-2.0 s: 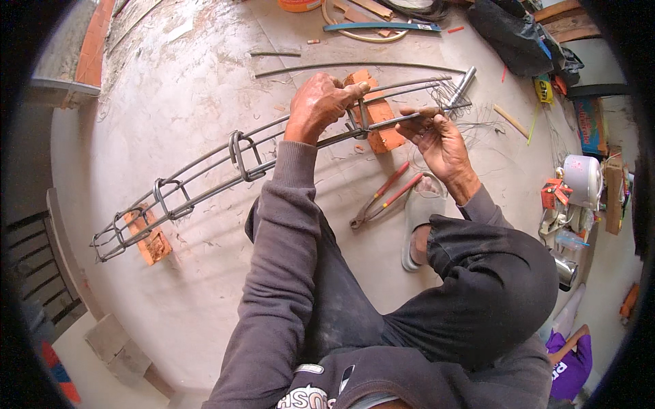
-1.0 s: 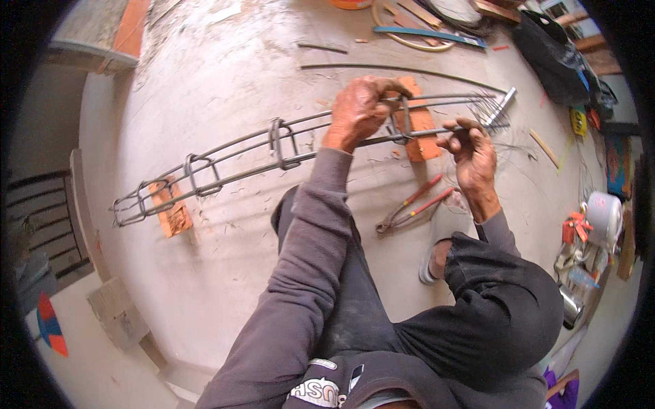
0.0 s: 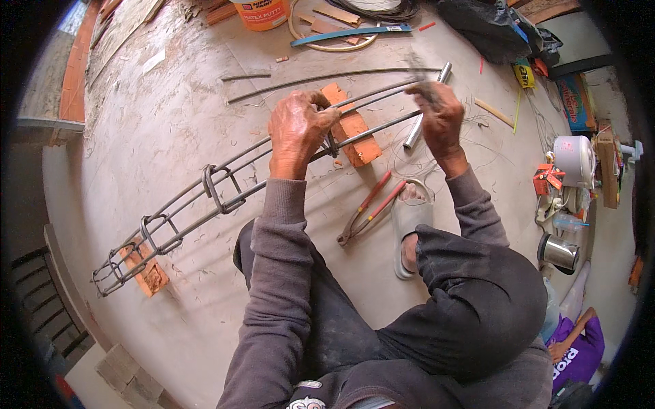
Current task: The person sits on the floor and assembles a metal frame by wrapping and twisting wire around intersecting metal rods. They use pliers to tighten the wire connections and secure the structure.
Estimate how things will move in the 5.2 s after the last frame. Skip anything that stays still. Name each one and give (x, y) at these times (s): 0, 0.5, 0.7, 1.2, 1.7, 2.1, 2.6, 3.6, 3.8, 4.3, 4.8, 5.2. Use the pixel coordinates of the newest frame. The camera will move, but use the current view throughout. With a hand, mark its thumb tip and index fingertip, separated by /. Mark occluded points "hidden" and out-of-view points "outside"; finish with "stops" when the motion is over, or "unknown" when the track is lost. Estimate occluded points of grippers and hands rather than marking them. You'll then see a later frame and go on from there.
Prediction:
steel rebar cage with stirrups: (191, 212) (185, 213) (192, 205) (194, 204) (197, 202) (199, 200) (192, 206) (193, 204) (191, 209) (178, 221) stops
bundle of thin tie wires: (421, 78) (398, 88) (406, 87) (402, 86) (404, 83) (402, 79) (434, 67) (401, 70) (395, 77) stops
left hand: (339, 112)/(321, 108) (336, 108)/(330, 106) (349, 102)/(336, 101) (347, 101)/(338, 99) (355, 102)/(338, 99) (355, 98)/(338, 96) (354, 98)/(335, 98) (95, 203)/(102, 195) (105, 249)/(104, 245) (115, 245)/(119, 241) stops
right hand: (416, 95)/(411, 91) (392, 105)/(392, 105) (399, 104)/(398, 105) (402, 98)/(398, 97) (402, 97)/(398, 96) (403, 97)/(398, 94) (423, 84)/(411, 79) (396, 95)/(386, 97) (390, 98)/(381, 100) stops

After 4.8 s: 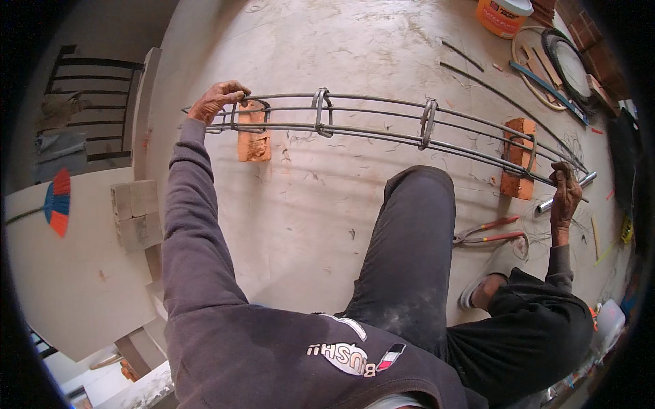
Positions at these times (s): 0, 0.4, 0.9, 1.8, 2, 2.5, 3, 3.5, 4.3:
steel rebar cage with stirrups: (376, 117) (375, 117) (376, 119) (376, 117) (376, 117) (375, 116) (374, 116) (378, 116) (391, 119)
left hand: (246, 94)/(250, 94) (246, 94)/(249, 94) (243, 96)/(246, 94) (245, 92)/(241, 100) (244, 90)/(243, 96) (236, 90)/(239, 91) (246, 93)/(235, 97) (244, 90)/(239, 96) (547, 92)/(542, 85)
right hand: (559, 170)/(555, 166) (560, 169)/(555, 164) (561, 167)/(555, 164) (559, 170)/(554, 166) (560, 169)/(554, 166) (558, 170)/(553, 165) (557, 171)/(553, 167) (555, 171)/(551, 167) (578, 164)/(565, 166)

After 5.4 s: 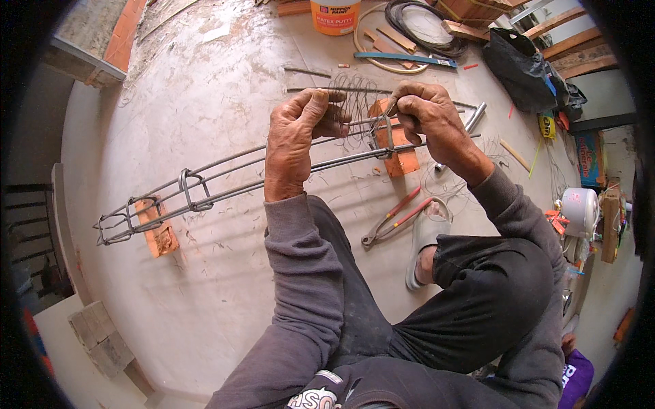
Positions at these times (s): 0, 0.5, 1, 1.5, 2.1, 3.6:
bundle of thin tie wires: (357, 102) (355, 108) (375, 117) (374, 120) (359, 152) (377, 91)
left hand: (323, 89)/(341, 97) (332, 98)/(333, 100) (392, 124)/(384, 101) (371, 122)/(366, 120) (380, 125)/(377, 135) (356, 105)/(370, 101)
right hand: (401, 102)/(392, 114) (402, 107)/(393, 118) (391, 109)/(386, 114) (392, 117)/(391, 114) (405, 105)/(397, 102) (416, 89)/(411, 92)

